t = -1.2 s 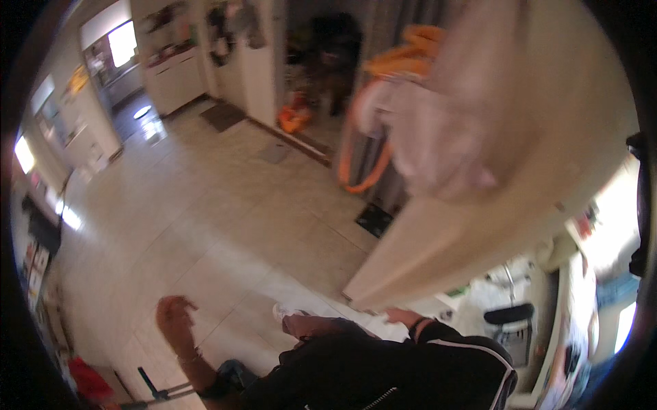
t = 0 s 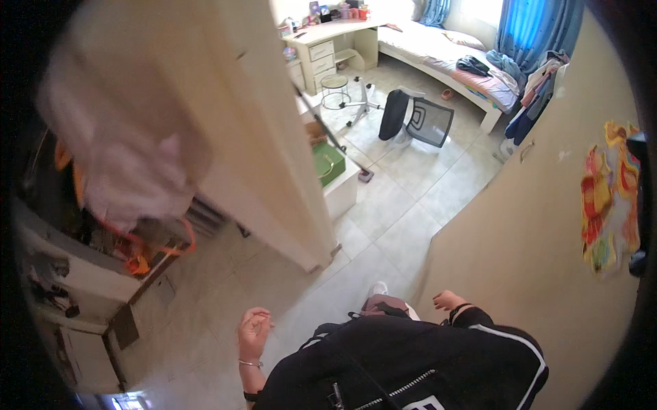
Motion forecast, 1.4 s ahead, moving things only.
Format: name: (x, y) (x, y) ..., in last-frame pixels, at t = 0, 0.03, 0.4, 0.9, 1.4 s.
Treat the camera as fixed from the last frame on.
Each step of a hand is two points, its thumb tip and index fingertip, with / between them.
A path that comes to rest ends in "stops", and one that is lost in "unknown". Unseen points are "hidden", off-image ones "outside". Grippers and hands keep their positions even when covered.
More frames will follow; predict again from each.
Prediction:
left hand: (265, 327)/(265, 329) (276, 312)/(276, 313) (360, 204)/(358, 196) (365, 112)/(365, 110) (372, 78)/(371, 78)
right hand: (434, 305)/(433, 305) (434, 298)/(431, 298) (424, 215)/(424, 210) (464, 215)/(463, 218) (446, 126)/(445, 130)

